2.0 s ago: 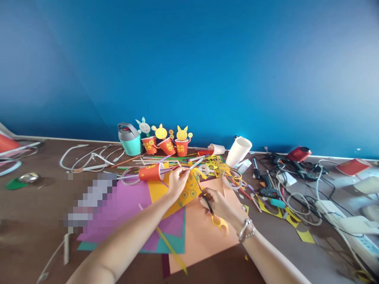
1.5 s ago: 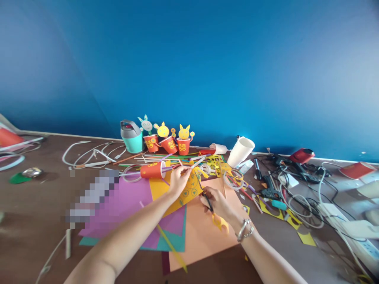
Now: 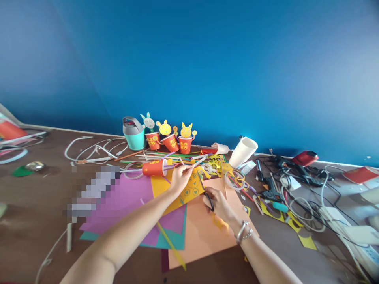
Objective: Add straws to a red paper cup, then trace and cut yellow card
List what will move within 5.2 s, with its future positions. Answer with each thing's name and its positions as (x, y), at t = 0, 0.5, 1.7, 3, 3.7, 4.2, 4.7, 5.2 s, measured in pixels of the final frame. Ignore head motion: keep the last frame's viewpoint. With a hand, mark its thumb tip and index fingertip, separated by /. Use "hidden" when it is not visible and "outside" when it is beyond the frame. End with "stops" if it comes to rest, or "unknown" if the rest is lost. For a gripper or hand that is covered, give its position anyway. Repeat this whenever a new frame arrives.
black-handled scissors: (208, 196) (209, 196) (210, 196) (210, 195) (225, 187) (225, 178) (217, 175) (215, 175)
left hand: (193, 168)/(195, 168) (193, 169)/(195, 169) (193, 170)/(196, 169) (193, 170)/(196, 170) (194, 172)/(197, 173) (195, 172)/(198, 173) (197, 175)/(200, 177) (197, 176)/(199, 178)
right hand: (199, 198)/(203, 199) (202, 200)/(205, 200) (207, 200)/(205, 201) (207, 200)/(206, 201) (224, 195)/(224, 196) (226, 183)/(223, 185) (220, 184)/(218, 181) (217, 184)/(218, 181)

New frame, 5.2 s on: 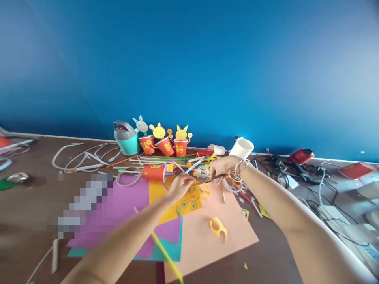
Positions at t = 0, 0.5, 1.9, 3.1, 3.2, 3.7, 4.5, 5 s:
black-handled scissors: (211, 179) (208, 182) (207, 185) (200, 191) stops
small yellow card cutout: hidden (192, 180) (191, 171) stops
right hand: (214, 188)/(215, 185) (207, 187)/(205, 181) (198, 185)/(200, 183) (193, 195)/(196, 194) stops

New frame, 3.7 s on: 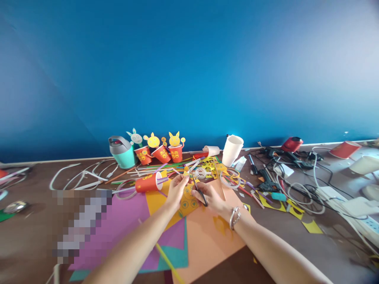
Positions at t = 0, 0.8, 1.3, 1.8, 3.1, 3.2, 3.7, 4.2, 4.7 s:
left hand: (189, 176)/(188, 182) (192, 178)/(193, 178) (192, 178)/(194, 178) (192, 179)/(194, 178) (194, 180)/(194, 185) stops

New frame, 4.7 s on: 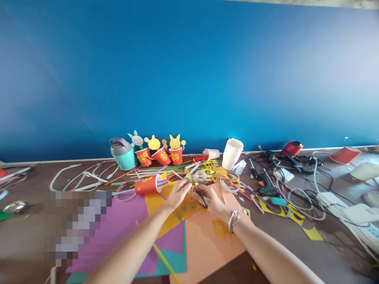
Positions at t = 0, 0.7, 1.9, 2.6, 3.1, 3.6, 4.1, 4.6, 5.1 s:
left hand: (192, 183)/(194, 187) (193, 184)/(196, 186) (192, 184)/(189, 190) (189, 184)/(183, 190) (186, 182)/(183, 190) (191, 182)/(192, 184) (190, 182)/(190, 186) (187, 180)/(189, 180) (185, 177)/(186, 180)

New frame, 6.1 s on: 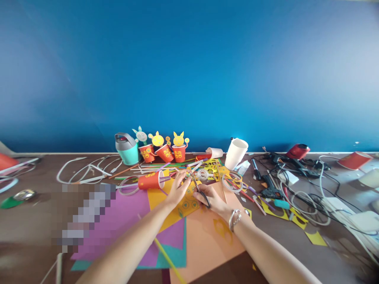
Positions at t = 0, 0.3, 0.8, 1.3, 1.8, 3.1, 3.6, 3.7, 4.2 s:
left hand: (191, 177)/(192, 176) (190, 177)/(191, 180) (191, 177)/(190, 181) (189, 176)/(189, 180) (190, 176)/(188, 182) (191, 176)/(187, 182) (190, 176)/(190, 180) stops

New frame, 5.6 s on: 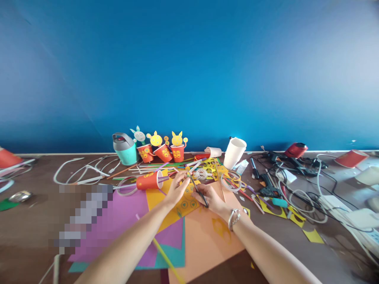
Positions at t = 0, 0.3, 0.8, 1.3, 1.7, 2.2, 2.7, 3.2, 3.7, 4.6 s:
black-handled scissors: (198, 192) (198, 192) (198, 191) (198, 191) (199, 191) (199, 190) (199, 191) (199, 191) (199, 192) (214, 185)
left hand: (190, 178)/(191, 178) (190, 178)/(190, 181) (191, 180)/(191, 183) (191, 180)/(194, 180) (191, 179)/(195, 179) (191, 179)/(193, 180) (190, 179)/(192, 180) (189, 179)/(192, 179) (188, 180)/(188, 186) (184, 185)/(191, 182)
right hand: (191, 196)/(199, 198) (190, 196)/(198, 198) (190, 196)/(197, 198) (190, 196)/(198, 199) (191, 196)/(199, 199) (192, 196)/(199, 198) (191, 195)/(198, 198) (192, 197)/(198, 200) (192, 197)/(199, 199) (213, 187)/(213, 190)

